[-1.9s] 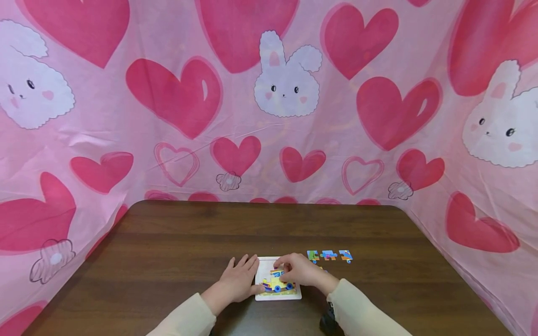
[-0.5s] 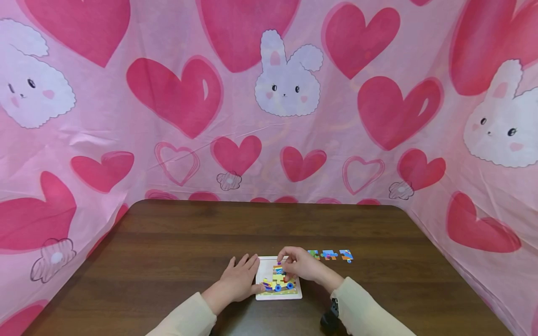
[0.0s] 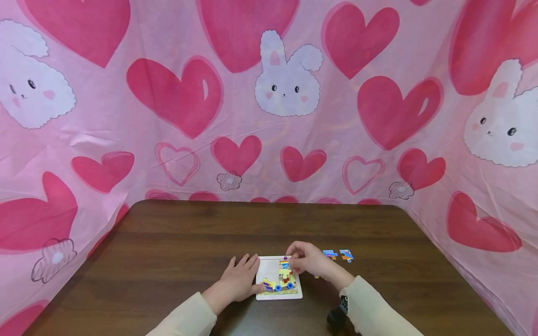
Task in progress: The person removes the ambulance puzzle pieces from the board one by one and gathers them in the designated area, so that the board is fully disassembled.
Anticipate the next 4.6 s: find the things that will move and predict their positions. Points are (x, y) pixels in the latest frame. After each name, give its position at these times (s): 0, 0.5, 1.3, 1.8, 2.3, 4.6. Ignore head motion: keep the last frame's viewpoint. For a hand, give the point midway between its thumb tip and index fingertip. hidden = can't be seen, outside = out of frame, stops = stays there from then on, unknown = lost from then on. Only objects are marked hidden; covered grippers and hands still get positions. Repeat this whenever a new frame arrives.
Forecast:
yellow puzzle piece with window and siren: (285, 268) (302, 262) (331, 264) (336, 271) (336, 272) hidden
right hand: (287, 263) (306, 259) (335, 261) (340, 267) (340, 269) (293, 274)

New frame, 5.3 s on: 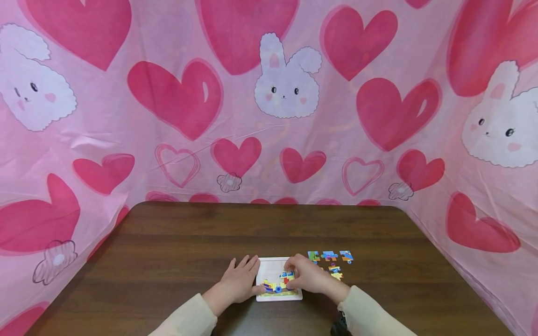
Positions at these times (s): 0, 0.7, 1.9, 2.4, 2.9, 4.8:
puzzle piece with red cross: (288, 277) (288, 277) (288, 277) (288, 278) (289, 278) (350, 261)
right hand: (284, 284) (284, 285) (287, 286) (288, 286) (288, 286) (352, 261)

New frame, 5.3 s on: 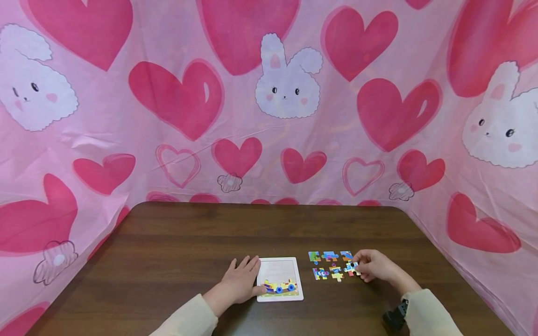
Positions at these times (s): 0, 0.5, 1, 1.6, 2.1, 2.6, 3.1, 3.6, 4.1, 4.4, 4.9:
right hand: (355, 269) (356, 271) (356, 270) (328, 262) (293, 274) (274, 287) (268, 290) stops

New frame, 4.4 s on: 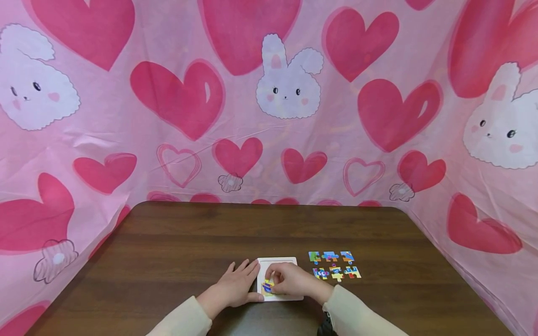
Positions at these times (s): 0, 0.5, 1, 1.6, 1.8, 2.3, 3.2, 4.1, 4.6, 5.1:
yellow corner puzzle piece with purple stripe: (268, 288) (268, 288) (269, 287) (269, 287) (269, 288) (271, 285) (283, 276) (314, 273) (327, 283) (328, 292)
right hand: (269, 290) (268, 288) (269, 286) (269, 286) (269, 285) (271, 281) (283, 273) (318, 271) (330, 280) (329, 288)

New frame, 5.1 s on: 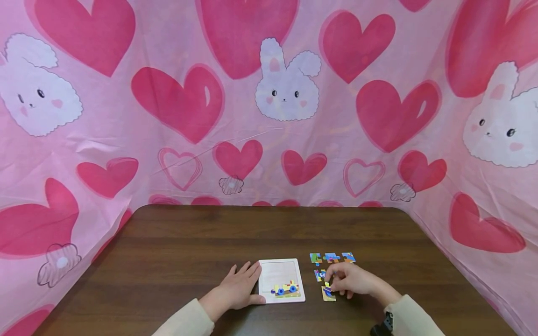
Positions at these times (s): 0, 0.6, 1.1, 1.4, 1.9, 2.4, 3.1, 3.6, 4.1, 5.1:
right hand: (330, 289) (331, 290) (329, 286) (320, 276) (300, 275) (286, 287) (286, 295) (285, 295) (286, 292) (288, 289)

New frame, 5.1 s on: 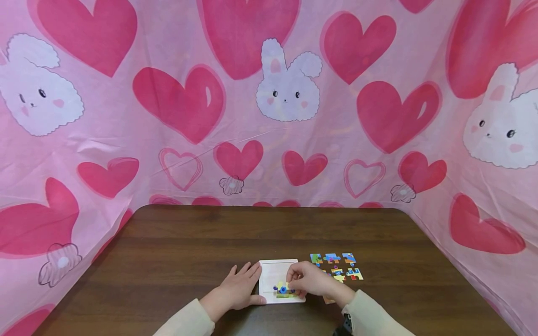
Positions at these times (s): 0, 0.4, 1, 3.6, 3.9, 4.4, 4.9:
yellow puzzle piece with blue wheel: (283, 289) (286, 287) (297, 283) (346, 294) stops
right hand: (288, 289) (291, 286) (303, 280) (351, 291) (350, 288) (331, 272) (309, 279)

